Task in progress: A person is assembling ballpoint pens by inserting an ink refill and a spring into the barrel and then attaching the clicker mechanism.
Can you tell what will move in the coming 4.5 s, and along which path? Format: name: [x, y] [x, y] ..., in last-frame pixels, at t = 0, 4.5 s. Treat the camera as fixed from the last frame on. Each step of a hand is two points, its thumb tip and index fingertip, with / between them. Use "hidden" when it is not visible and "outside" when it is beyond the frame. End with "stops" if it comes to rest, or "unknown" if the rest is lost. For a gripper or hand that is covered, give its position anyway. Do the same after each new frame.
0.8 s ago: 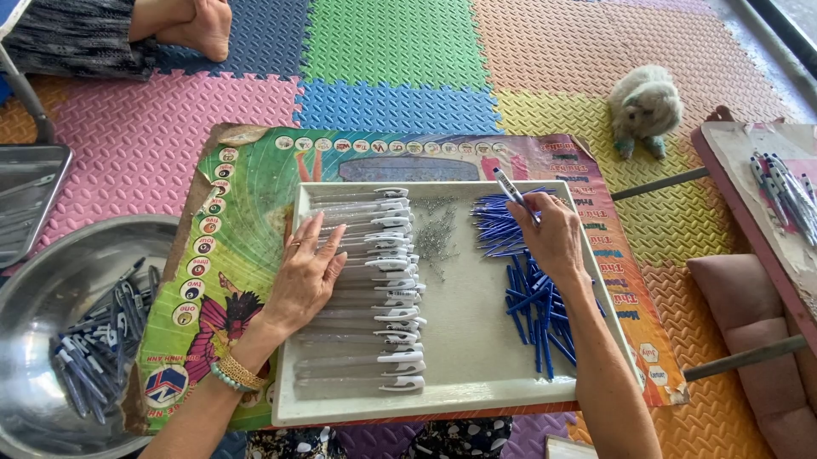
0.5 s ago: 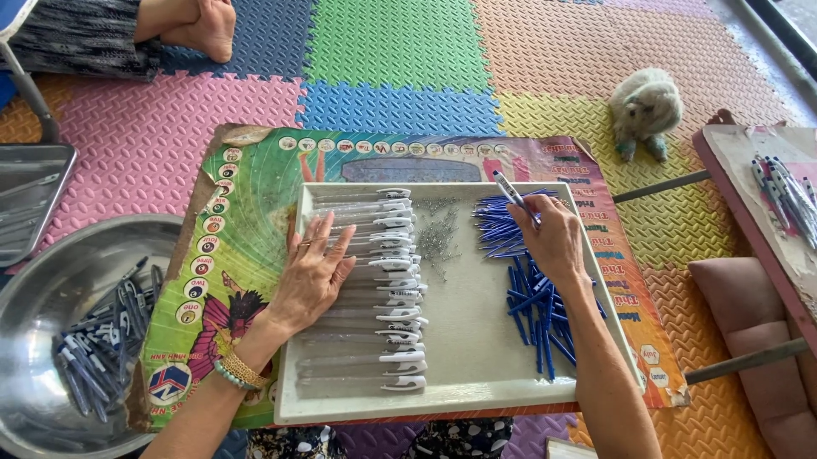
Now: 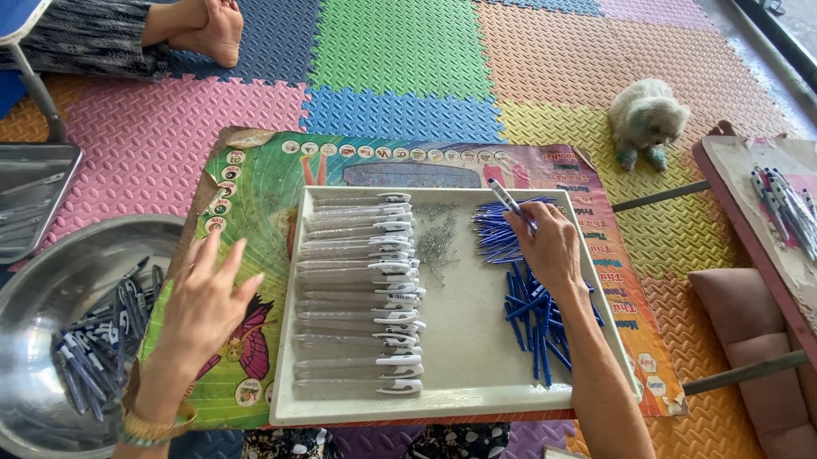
blue and white pen with barcode: [511, 205] [493, 215]
left hand: [260, 274]/[245, 243] [198, 286]/[177, 271]
right hand: [510, 213]/[517, 211] [499, 225]/[501, 216]

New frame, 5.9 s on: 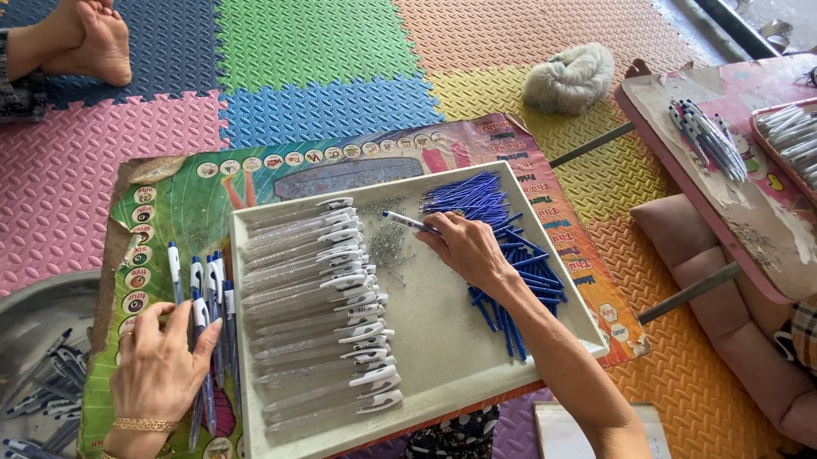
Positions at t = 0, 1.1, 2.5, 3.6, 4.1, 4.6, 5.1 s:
blue and white pen with barcode: [410, 222] [364, 234] [412, 246] [390, 359] [385, 223] [406, 195] [438, 192]
bunch of blue and white pens: [211, 334] [197, 320] stops
clear pen with white clip: hidden [351, 328] [342, 302] [336, 312] [348, 334] [355, 351] [338, 362]
clear pen with white clip: [177, 287] [160, 306] stops
blue clicker plunger: hidden hidden hidden hidden hidden [383, 260] [426, 247]
left hand: [218, 329]/[190, 313] [359, 297]/[373, 284] [349, 303]/[350, 272] [344, 303]/[348, 278] [351, 334]/[372, 294] [356, 353]/[373, 283] [348, 345]/[367, 279]
right hand: [420, 234]/[427, 225] [354, 259]/[356, 265] [357, 271]/[364, 263] [349, 315]/[350, 317] [374, 261]/[358, 268] [393, 226]/[396, 237] [431, 218]/[433, 227]

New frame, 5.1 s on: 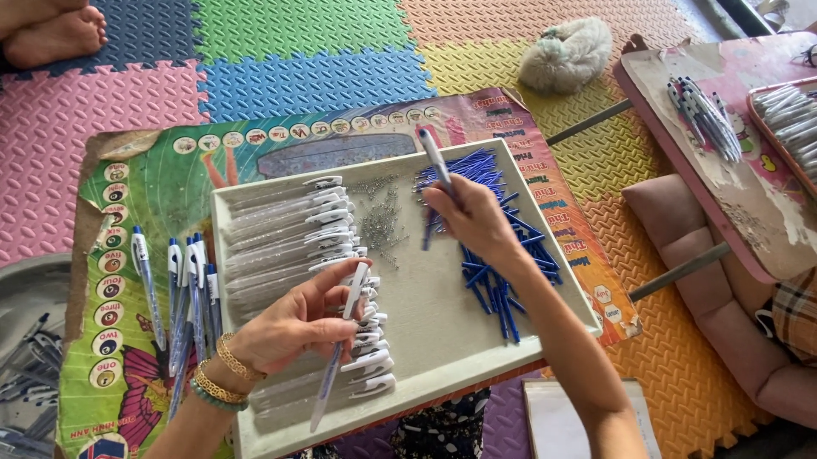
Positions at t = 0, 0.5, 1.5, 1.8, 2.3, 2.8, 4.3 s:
blue and white pen with barcode: [440, 170] [495, 210] [390, 224] [386, 231] [398, 225] [427, 190] [503, 154]
clear pen with white clip: [340, 344] [333, 347] [315, 309] [334, 267] [339, 232] [315, 218] [320, 267]
blue clicker plunger: [428, 227] [486, 265] hidden hidden hidden hidden hidden
thin blue ink refill: hidden hidden hidden hidden hidden [381, 214] [471, 186]
left hand: [350, 327]/[368, 260] [349, 326]/[368, 268] [329, 276]/[344, 247] [332, 280]/[343, 252] [346, 239]/[355, 235] [299, 229]/[321, 221] [331, 268]/[343, 253]
right hand: [432, 197]/[435, 206] [489, 230]/[498, 224] [365, 226]/[351, 245] [362, 234]/[352, 256] [378, 215]/[358, 229] [398, 208]/[399, 218] [488, 165]/[496, 172]

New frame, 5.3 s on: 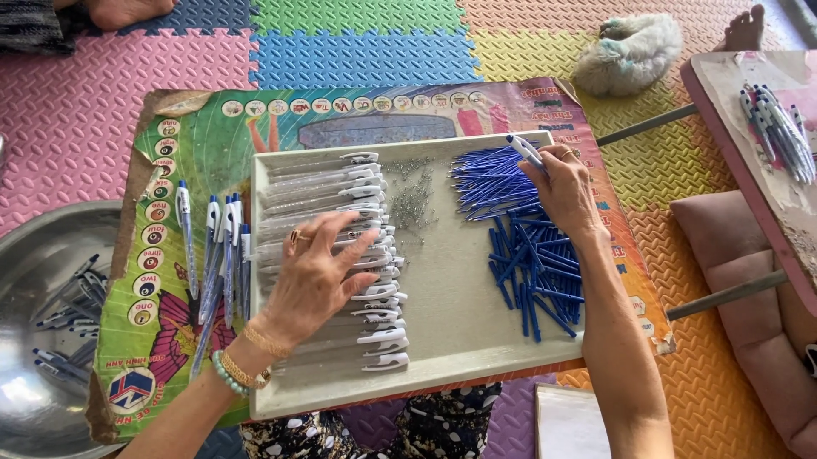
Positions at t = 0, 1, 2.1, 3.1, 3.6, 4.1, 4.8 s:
blue and white pen with barcode: [530, 156] [529, 154] [515, 163] [512, 163] [467, 168] [426, 221] [460, 211]
clear pen with white clip: [188, 240] [188, 240] [270, 226] [284, 243] [348, 229] [393, 280] [373, 274]
left hand: [375, 271]/[375, 234] [281, 226]/[269, 190] [268, 245]/[261, 212] [282, 265]/[276, 226] [344, 235]/[356, 214] [388, 277]/[399, 237] [379, 269]/[393, 232]
right hand: [526, 163]/[531, 167] [522, 163]/[536, 175] [511, 171]/[529, 183] [507, 171]/[525, 184] [442, 165]/[422, 187] [407, 214]/[390, 223] [404, 234]/[413, 226]

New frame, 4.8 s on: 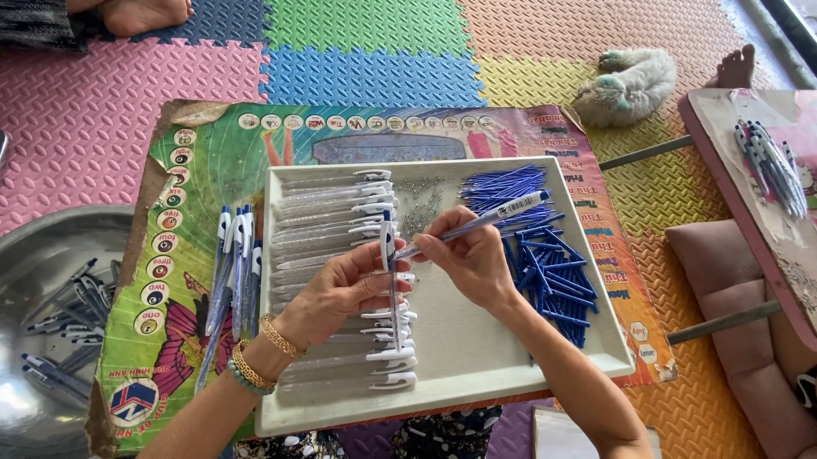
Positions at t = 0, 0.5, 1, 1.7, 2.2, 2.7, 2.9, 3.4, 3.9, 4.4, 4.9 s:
blue and white pen with barcode: [472, 224] [469, 231] [454, 302] [444, 209] [532, 159] [575, 231] [481, 217] [530, 149] [514, 181] [533, 163] [580, 149]
clear pen with white clip: [392, 280] [389, 280] [387, 285] [399, 318] [394, 342] [384, 343] [384, 335] [369, 284] [352, 222] [361, 248] [341, 378]
thin blue ink refill: hidden hidden hidden hidden [429, 267] [430, 264] [429, 256] [455, 210] [458, 211] [460, 209] hidden
left hand: [392, 278]/[405, 243] [393, 281]/[403, 249] [395, 278]/[399, 250] [395, 316]/[418, 277] [399, 334]/[427, 272] [397, 333]/[429, 266] [395, 323]/[425, 261] [385, 282]/[395, 253] [371, 232]/[380, 237] [373, 259]/[378, 261] [360, 388]/[370, 365]
right hand: [417, 244]/[426, 237] [411, 246]/[423, 241] [394, 274]/[403, 278] [425, 248]/[420, 257] [506, 179]/[503, 194] [543, 232]/[541, 222] [464, 233]/[449, 234] [502, 163]/[489, 178] [490, 181]/[480, 185] [509, 170]/[495, 180] [550, 155]/[535, 169]

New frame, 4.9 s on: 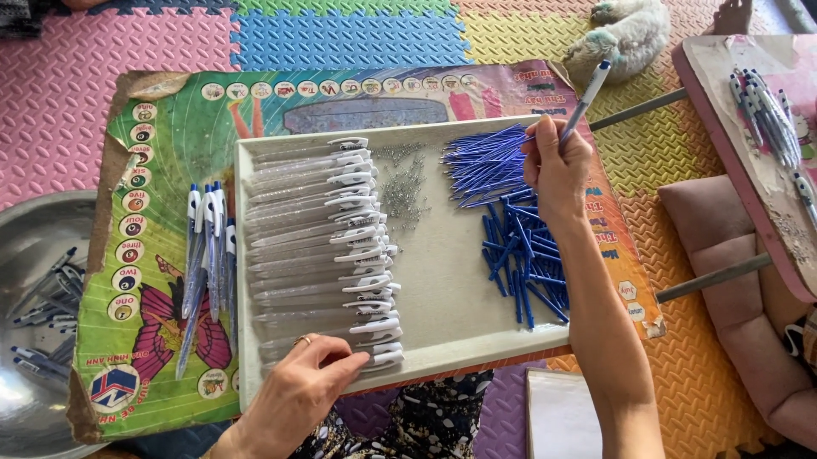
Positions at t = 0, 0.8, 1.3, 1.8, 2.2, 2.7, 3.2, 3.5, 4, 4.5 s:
blue and white pen with barcode: [578, 112] [560, 117] [554, 123] [543, 129] [575, 129] [462, 198] [459, 204] [458, 213] [490, 195] [434, 171]
clear pen with white clip: [192, 250] [192, 250] [194, 248] [206, 231] [205, 215] [358, 242] [364, 247] [362, 249] [362, 256] [372, 287]
left hand: [355, 375]/[364, 351] [295, 359]/[296, 320] [206, 244]/[186, 215] [202, 245]/[200, 226] [216, 226]/[209, 200] [369, 245]/[374, 212] [376, 252]/[378, 212] [377, 252]/[377, 216] [375, 256]/[381, 219] [385, 285]/[401, 240]
right hand: [545, 120]/[530, 136] [538, 129]/[542, 125] [531, 139]/[528, 141] [523, 144]/[521, 149] [547, 128]/[518, 159] [390, 219]/[402, 208] [385, 220]/[401, 215] [384, 225]/[400, 221] [423, 193]/[415, 207] [400, 207]/[390, 213]

